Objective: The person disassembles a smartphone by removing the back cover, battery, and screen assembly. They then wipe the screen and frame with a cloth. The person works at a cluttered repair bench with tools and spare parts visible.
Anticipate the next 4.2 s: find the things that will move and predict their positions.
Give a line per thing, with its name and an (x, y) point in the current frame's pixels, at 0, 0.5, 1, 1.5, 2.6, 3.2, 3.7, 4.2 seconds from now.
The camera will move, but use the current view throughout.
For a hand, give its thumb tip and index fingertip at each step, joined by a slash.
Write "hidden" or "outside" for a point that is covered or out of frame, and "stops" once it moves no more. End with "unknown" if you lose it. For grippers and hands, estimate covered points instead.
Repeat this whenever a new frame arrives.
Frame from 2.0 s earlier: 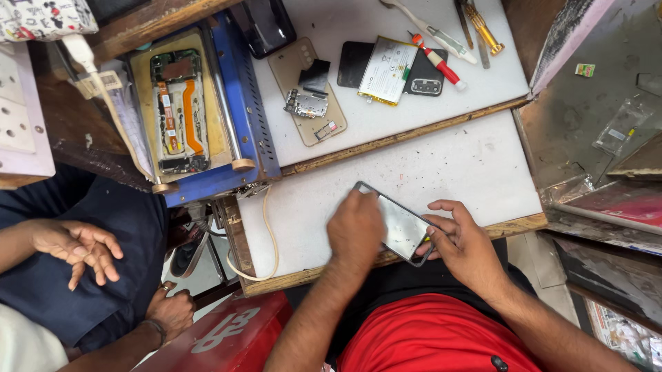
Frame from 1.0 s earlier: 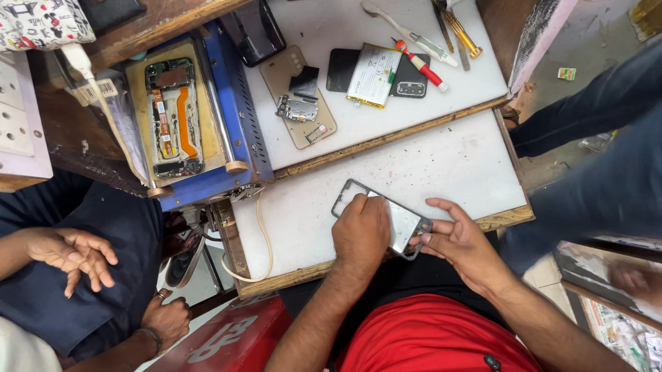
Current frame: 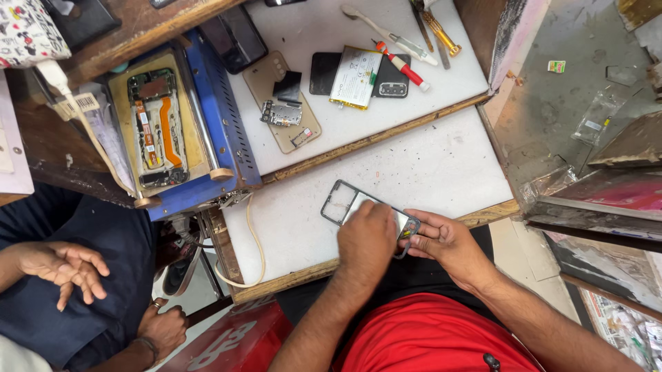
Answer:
black phone mid-frame: (370, 217) (369, 216) (373, 212) (379, 209) (383, 216) (351, 215) (344, 205) (342, 206)
left hand: (396, 217)/(391, 221) (416, 228)/(412, 227) (417, 226)/(415, 223) (373, 260)/(368, 249) (362, 249)/(354, 265) (322, 225)/(317, 219) (354, 188)/(353, 182) (367, 178)/(364, 176)
right hand: (415, 240)/(407, 216) (416, 240)/(405, 210) (421, 237)/(412, 211) (435, 249)/(431, 213) (412, 240)/(405, 222) (396, 198)/(379, 189) (384, 210)/(382, 175) (383, 212)/(380, 185)

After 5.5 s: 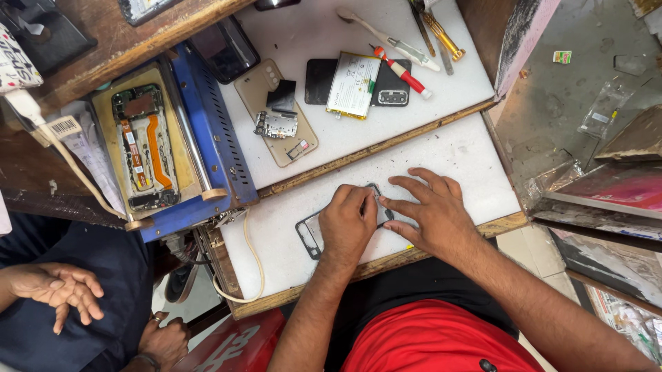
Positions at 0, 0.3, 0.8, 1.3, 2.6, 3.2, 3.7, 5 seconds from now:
black phone mid-frame: (344, 221) (344, 221) (344, 221) (344, 221) (358, 229) (374, 259) (362, 261) (349, 247)
left hand: (370, 193)/(368, 191) (372, 194)/(370, 192) (369, 194)/(367, 194) (372, 195)/(370, 194) (372, 258)/(363, 232) (382, 288)/(384, 282) (379, 296)/(372, 272) (366, 282)/(354, 252)
right hand: (388, 228)/(386, 202) (389, 230)/(386, 203) (390, 230)/(388, 205) (390, 231)/(386, 205) (404, 207)/(395, 190) (431, 231)/(425, 216) (412, 235)/(407, 216) (387, 214)/(384, 195)

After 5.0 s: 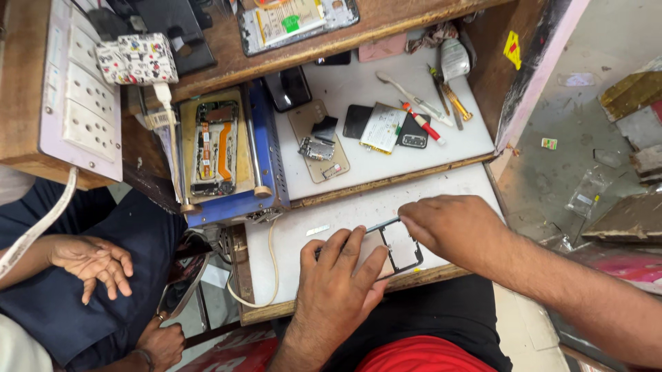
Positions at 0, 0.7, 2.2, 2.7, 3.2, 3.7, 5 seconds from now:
left hand: (386, 282)/(383, 246) (389, 279)/(385, 249) (380, 273)/(364, 239) (386, 271)/(384, 249) stops
right hand: (408, 225)/(406, 212) (416, 226)/(409, 215) (435, 224)/(422, 199) (420, 234)/(407, 202) (419, 236)/(409, 205) (420, 231)/(406, 209) (419, 224)/(407, 214)

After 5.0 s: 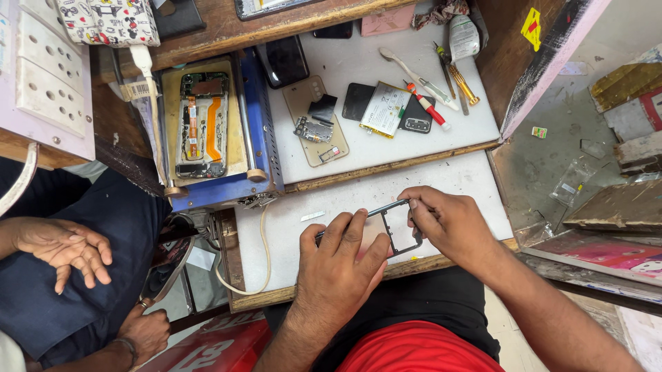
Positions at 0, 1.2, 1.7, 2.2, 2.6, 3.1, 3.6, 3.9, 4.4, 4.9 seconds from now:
left hand: (385, 256)/(382, 234) (382, 252)/(380, 235) (382, 255)/(378, 237) (382, 264)/(379, 237) (380, 264)/(373, 236) (378, 258)/(371, 233) (378, 255)/(371, 232) (380, 257)/(368, 232) (377, 249)/(378, 229) (378, 248)/(376, 231)
right hand: (414, 207)/(402, 197) (413, 206)/(401, 194) (412, 206)/(400, 194) (425, 193)/(416, 192) (424, 200)/(415, 191) (420, 224)/(409, 201) (421, 232)/(412, 200) (424, 228)/(411, 205) (417, 225)/(413, 210) (417, 225)/(414, 214)

